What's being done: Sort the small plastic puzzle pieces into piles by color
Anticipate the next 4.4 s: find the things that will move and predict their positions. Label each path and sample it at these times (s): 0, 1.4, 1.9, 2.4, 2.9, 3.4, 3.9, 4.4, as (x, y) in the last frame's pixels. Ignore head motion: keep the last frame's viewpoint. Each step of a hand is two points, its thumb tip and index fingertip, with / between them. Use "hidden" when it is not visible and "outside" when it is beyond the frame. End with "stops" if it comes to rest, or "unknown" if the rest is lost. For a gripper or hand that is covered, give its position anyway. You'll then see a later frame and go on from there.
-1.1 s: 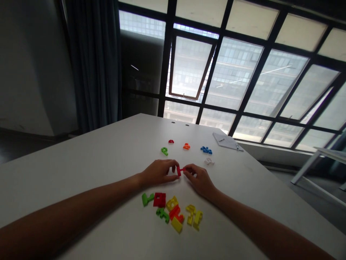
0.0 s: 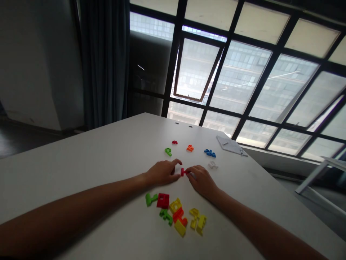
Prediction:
red T-shaped puzzle piece: (183, 172) (175, 144) stops
red notched puzzle piece: (164, 197) (162, 193) (173, 187) (183, 178) stops
left hand: (179, 176)/(181, 165) (176, 175)/(176, 174) (178, 174)/(177, 173) (178, 178)/(183, 175) (181, 179)/(180, 175) stops
right hand: (189, 174)/(185, 174) (159, 208)/(156, 193) (177, 192)/(171, 189) (188, 182)/(186, 180) (188, 180)/(187, 173) stops

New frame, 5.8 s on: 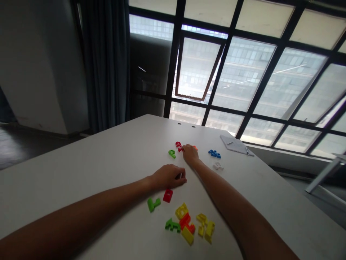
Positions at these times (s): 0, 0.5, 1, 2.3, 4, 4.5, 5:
red puzzle piece with hole: (168, 196) (168, 196) (176, 188) (190, 175) (181, 147) stops
green T-shaped puzzle piece: (153, 204) (153, 204) (153, 204) (153, 204) (153, 204) (176, 180) (188, 176)
left hand: (185, 181)/(183, 180) (185, 179)/(182, 178) (184, 170)/(181, 171) (187, 181)/(187, 175) unknown
right hand: (185, 150)/(182, 150) (179, 161)/(176, 161) (180, 193)/(176, 187) (194, 182)/(194, 174) (167, 172)/(163, 172) (182, 181)/(178, 178) (193, 180)/(192, 177)

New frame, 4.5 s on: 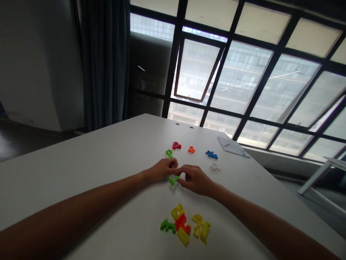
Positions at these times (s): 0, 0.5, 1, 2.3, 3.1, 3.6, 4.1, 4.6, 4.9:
green T-shaped puzzle piece: (173, 180) (185, 176) (186, 175) (182, 159) (172, 155) stops
yellow puzzle piece with hole: (177, 211) (177, 211) (177, 211) (177, 211) (177, 211) (177, 211) (183, 190) (185, 184) (185, 183)
left hand: (179, 171)/(175, 170) (183, 182)/(185, 171) (184, 182)/(185, 173) (181, 182)/(173, 183) (181, 182)/(175, 183) (182, 177)/(180, 177) (181, 178)/(181, 178) (183, 188)/(182, 180) (183, 189)/(182, 181)
right hand: (178, 181)/(174, 178) (190, 180)/(188, 177) (190, 180)/(189, 177) (185, 163)/(184, 162) (184, 197)/(178, 199) (186, 198)/(177, 197) (188, 194)/(183, 192) (187, 189)/(184, 181) (187, 189)/(185, 179)

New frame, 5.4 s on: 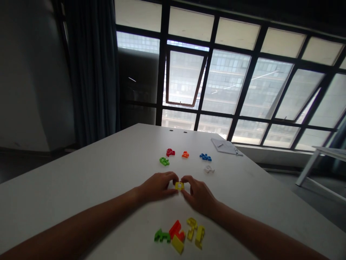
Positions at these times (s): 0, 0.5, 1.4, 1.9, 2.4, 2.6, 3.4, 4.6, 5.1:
yellow puzzle piece with hole: (180, 186) (180, 185) (179, 185) (179, 185) (179, 184) (180, 183) (182, 171) (185, 163) (185, 163)
yellow notched puzzle piece: (191, 227) (191, 227) (191, 227) (191, 227) (191, 227) (191, 227) (191, 227) (187, 205) (180, 182)
left hand: (178, 192)/(177, 184) (177, 191)/(176, 184) (177, 190)/(176, 184) (178, 190)/(175, 183) (177, 189)/(176, 183) (177, 188)/(174, 182) (174, 190)/(169, 191) (176, 188)/(171, 188) (179, 186)/(178, 185)
right hand: (184, 190)/(182, 182) (185, 190)/(183, 185) (186, 189)/(182, 184) (186, 189)/(182, 183) (186, 189)/(183, 183) (187, 187)/(184, 181) (186, 173)/(184, 168) (188, 201)/(184, 201) (185, 186)/(184, 182)

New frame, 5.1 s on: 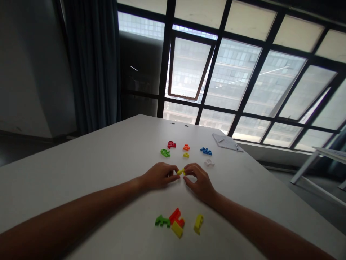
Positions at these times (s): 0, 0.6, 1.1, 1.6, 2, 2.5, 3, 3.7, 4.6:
yellow notched puzzle piece: (181, 173) (185, 165) (187, 158) stops
yellow slotted puzzle piece: (198, 223) (198, 223) (198, 223) (189, 177) (183, 173) (182, 169) (180, 170) (188, 166) (187, 161)
left hand: (179, 177)/(178, 176) (177, 172)/(177, 164) (175, 175)/(176, 172) (175, 175)/(177, 172) (179, 178)/(179, 174) (179, 176)/(177, 173) (178, 175)/(178, 169) (175, 176)/(175, 172) (175, 177)/(175, 175)
right hand: (186, 177)/(185, 173) (187, 168)/(187, 164) (190, 170)/(188, 169) (186, 182)/(185, 181) (180, 175)/(183, 172) (186, 174)/(180, 169) (184, 177)/(182, 165) (192, 170)/(191, 165) (192, 169)/(187, 165)

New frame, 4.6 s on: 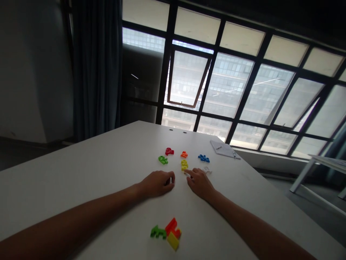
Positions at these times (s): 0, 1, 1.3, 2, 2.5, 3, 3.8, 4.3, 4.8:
orange puzzle piece: (172, 227) (177, 187) (178, 180) (180, 181) (178, 170) (161, 151) (164, 152) stops
yellow T-shaped puzzle piece: (173, 241) (173, 241) (173, 241) (173, 241) (173, 241) (173, 241) (173, 241) (178, 195) (178, 193)
left hand: (172, 185)/(172, 183) (173, 187)/(175, 183) (178, 184)/(177, 186) (177, 186)/(176, 181) (174, 171)/(173, 169) (159, 152)/(158, 151) (173, 188)/(175, 188) (179, 204)/(178, 192) (176, 202)/(177, 190)
right hand: (189, 177)/(184, 173) (178, 189)/(179, 190) (181, 184)/(185, 185) (181, 188)/(183, 175) (183, 187)/(185, 170) (182, 192)/(176, 183) (176, 256)/(171, 233) (179, 201)/(178, 199) (183, 199)/(180, 194)

